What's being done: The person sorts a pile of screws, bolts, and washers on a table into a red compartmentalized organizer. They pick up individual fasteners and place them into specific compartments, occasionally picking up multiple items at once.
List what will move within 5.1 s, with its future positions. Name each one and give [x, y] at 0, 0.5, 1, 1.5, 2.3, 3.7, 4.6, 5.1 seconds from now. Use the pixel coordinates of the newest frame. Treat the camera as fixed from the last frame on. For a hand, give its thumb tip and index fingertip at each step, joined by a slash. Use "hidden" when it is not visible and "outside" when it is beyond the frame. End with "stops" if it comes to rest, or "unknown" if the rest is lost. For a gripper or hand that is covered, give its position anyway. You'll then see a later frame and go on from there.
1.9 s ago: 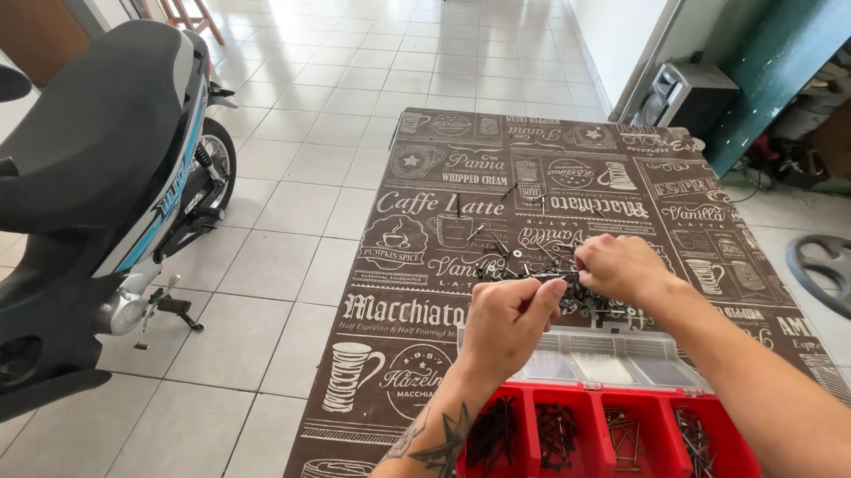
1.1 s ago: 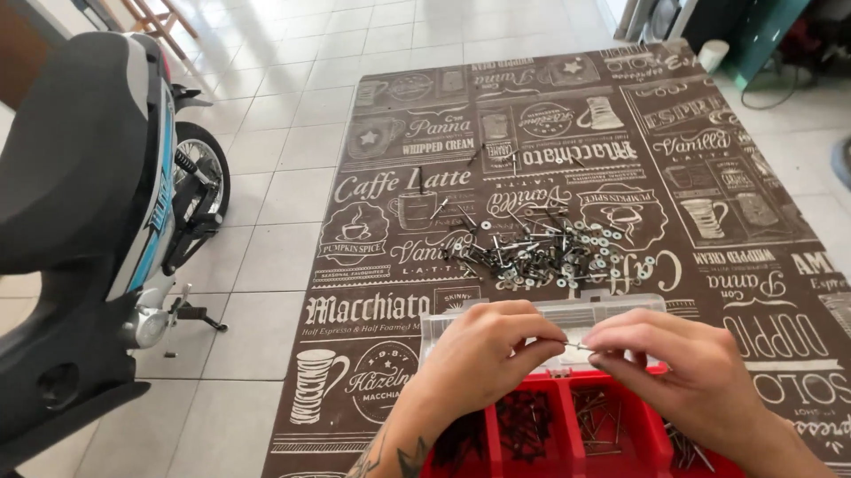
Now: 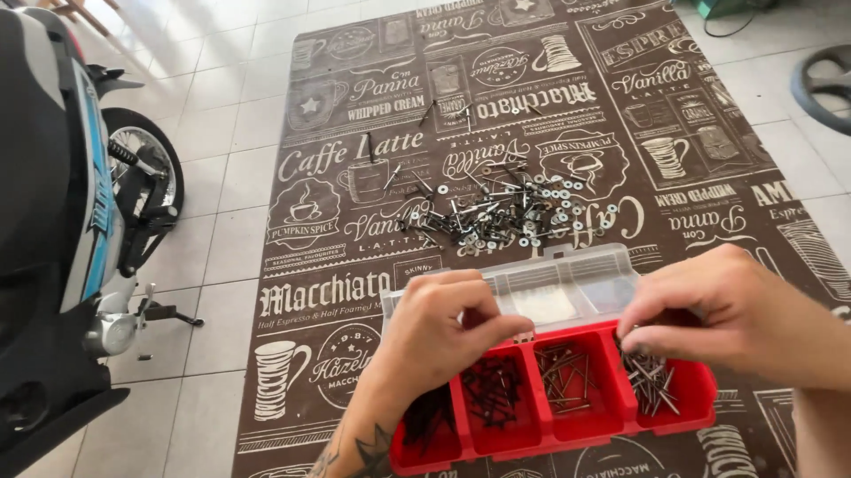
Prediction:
left hand: [525, 327]/[485, 335] [515, 297]/[473, 322] [511, 295]/[467, 320] [514, 304]/[517, 301] [511, 313]/[508, 311] [507, 292]/[493, 303] [467, 251]/[467, 276] [485, 264]/[468, 297]
right hand: [627, 342]/[627, 346] [615, 244]/[605, 231] [570, 241]/[574, 239] [563, 301]/[563, 299] [552, 316]/[552, 304] [638, 384]/[651, 400] [513, 193]/[516, 195] [545, 211]/[526, 187]

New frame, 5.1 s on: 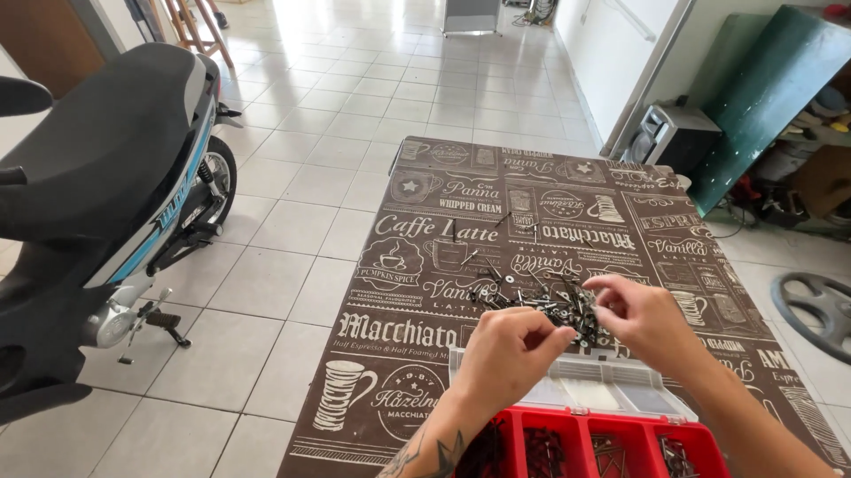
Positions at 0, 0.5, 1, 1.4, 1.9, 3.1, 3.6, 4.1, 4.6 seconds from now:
left hand: [570, 331]/[547, 354] [605, 381]/[598, 367] [599, 384]/[593, 378] [597, 380]/[592, 381] [596, 385]/[589, 379] [588, 367]/[568, 373] [518, 298]/[545, 343] [512, 290]/[542, 341] [578, 357]/[591, 349]
right hand: [598, 314]/[584, 292] [628, 395]/[626, 391] [614, 402]/[617, 390] [621, 399]/[620, 385] [628, 399]/[621, 385] [666, 416]/[658, 426] [597, 320]/[588, 305] [549, 306]/[549, 308] [620, 364]/[609, 361]

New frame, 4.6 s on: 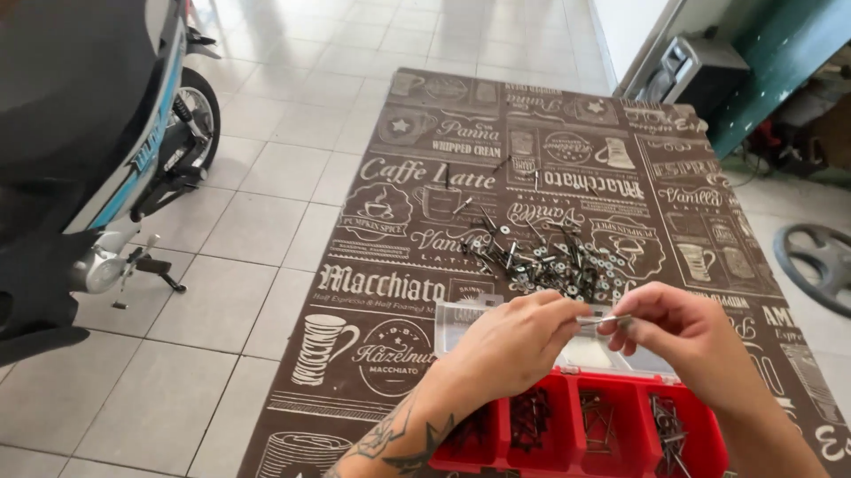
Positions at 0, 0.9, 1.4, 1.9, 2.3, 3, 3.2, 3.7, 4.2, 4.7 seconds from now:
silver nail: [598, 320] [592, 362] [563, 378] [622, 357] hidden hidden hidden hidden hidden hidden
left hand: [576, 322]/[591, 312] [587, 363]/[571, 361] [575, 378]/[566, 373] [599, 361]/[577, 361] [539, 295]/[528, 300] [463, 270]/[472, 254] [462, 265]/[472, 248] [423, 262]/[457, 231] [440, 258]/[446, 255] [465, 253]/[466, 261]
right hand: [620, 327]/[609, 324] [604, 372]/[597, 362] [575, 397]/[568, 379] [646, 362]/[640, 350] [661, 387]/[661, 406] [622, 349]/[614, 356] [618, 351]/[610, 360] [619, 351]/[608, 354] [618, 353]/[608, 354] [604, 361]/[590, 347]

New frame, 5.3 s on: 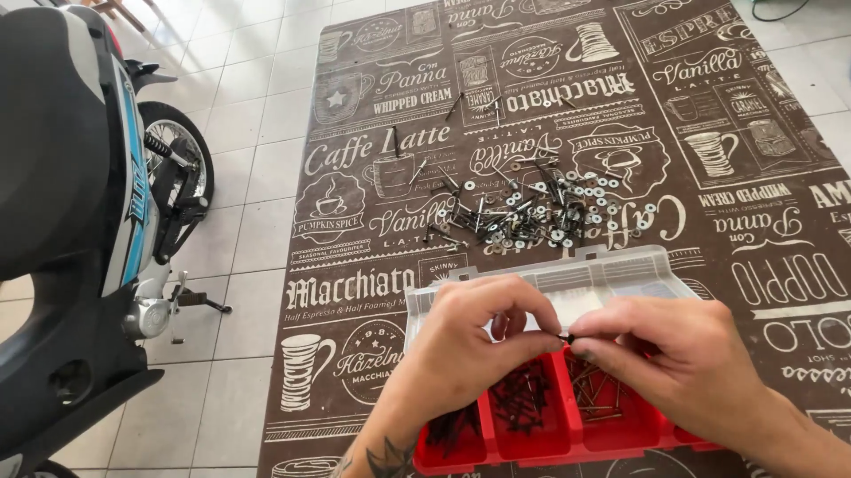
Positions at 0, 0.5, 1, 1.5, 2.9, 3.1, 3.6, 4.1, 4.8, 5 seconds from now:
short black screw: [566, 339] [507, 333] [507, 333] hidden hidden hidden hidden hidden hidden hidden
left hand: [560, 340]/[551, 333] [473, 287]/[472, 281] [491, 282]/[499, 274] [494, 316]/[508, 310] [407, 241]/[421, 236] [434, 243]/[443, 235] [548, 350]/[554, 342] [566, 341]/[576, 339] [561, 336]/[554, 328] [557, 345]/[553, 335]
right hand: [581, 348]/[575, 337] [596, 329]/[586, 310] [590, 329]/[579, 308] [578, 336]/[564, 315] [581, 341]/[563, 312] [590, 328]/[566, 300] [576, 325]/[566, 321] [578, 331]/[557, 330] [594, 324]/[586, 328] [612, 321]/[594, 338]

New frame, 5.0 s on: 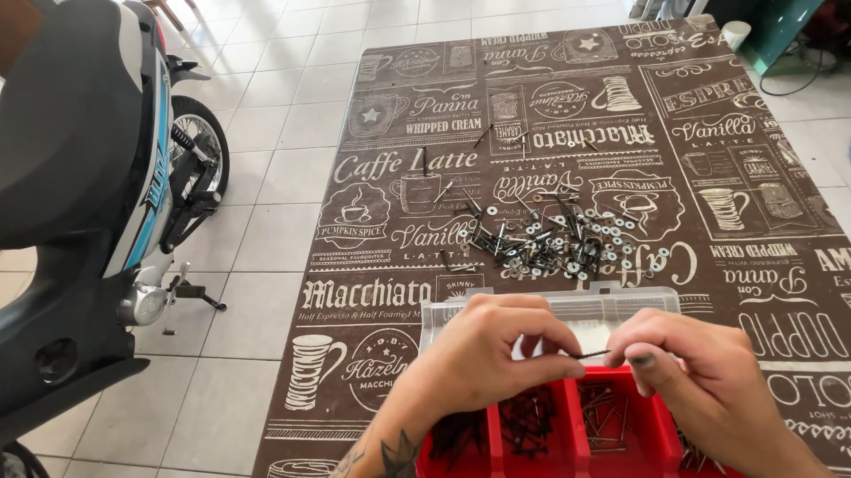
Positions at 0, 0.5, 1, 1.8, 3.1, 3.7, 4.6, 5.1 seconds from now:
left hand: [581, 368]/[577, 358] [485, 284]/[493, 286] [416, 266]/[442, 247] [496, 287]/[503, 281] [573, 371]/[592, 364] [560, 418]/[558, 389] [466, 263]/[469, 264] [574, 360]/[569, 346]
right hand: [637, 350]/[613, 367] [641, 346]/[621, 352] [612, 354]/[599, 344] [599, 353]/[592, 332] [585, 358]/[579, 356] [600, 362]/[582, 330] [603, 359]/[585, 320] [596, 373]/[587, 358]

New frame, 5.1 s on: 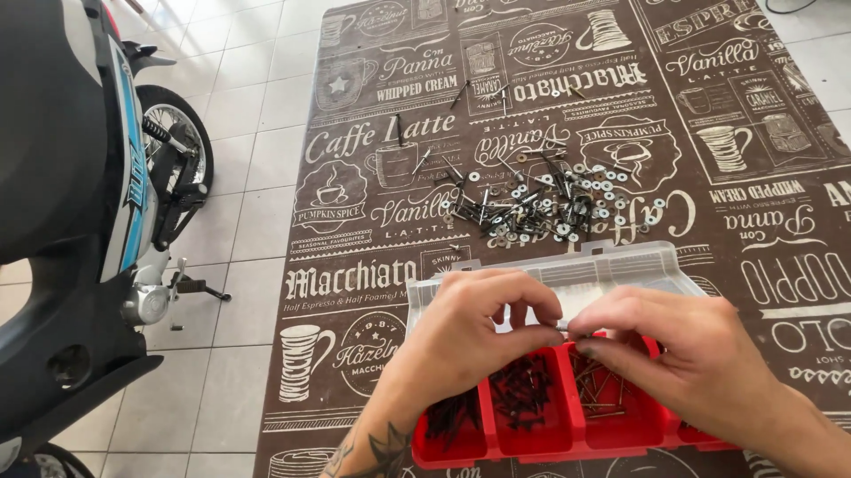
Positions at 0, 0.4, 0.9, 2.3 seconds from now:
left hand: [562, 335]/[555, 322] [564, 338]/[557, 327] [563, 337]/[565, 330] [430, 240]/[428, 236]
right hand: [587, 347]/[577, 332] [587, 347]/[581, 338] [592, 327]/[583, 310] [609, 364]/[655, 375]

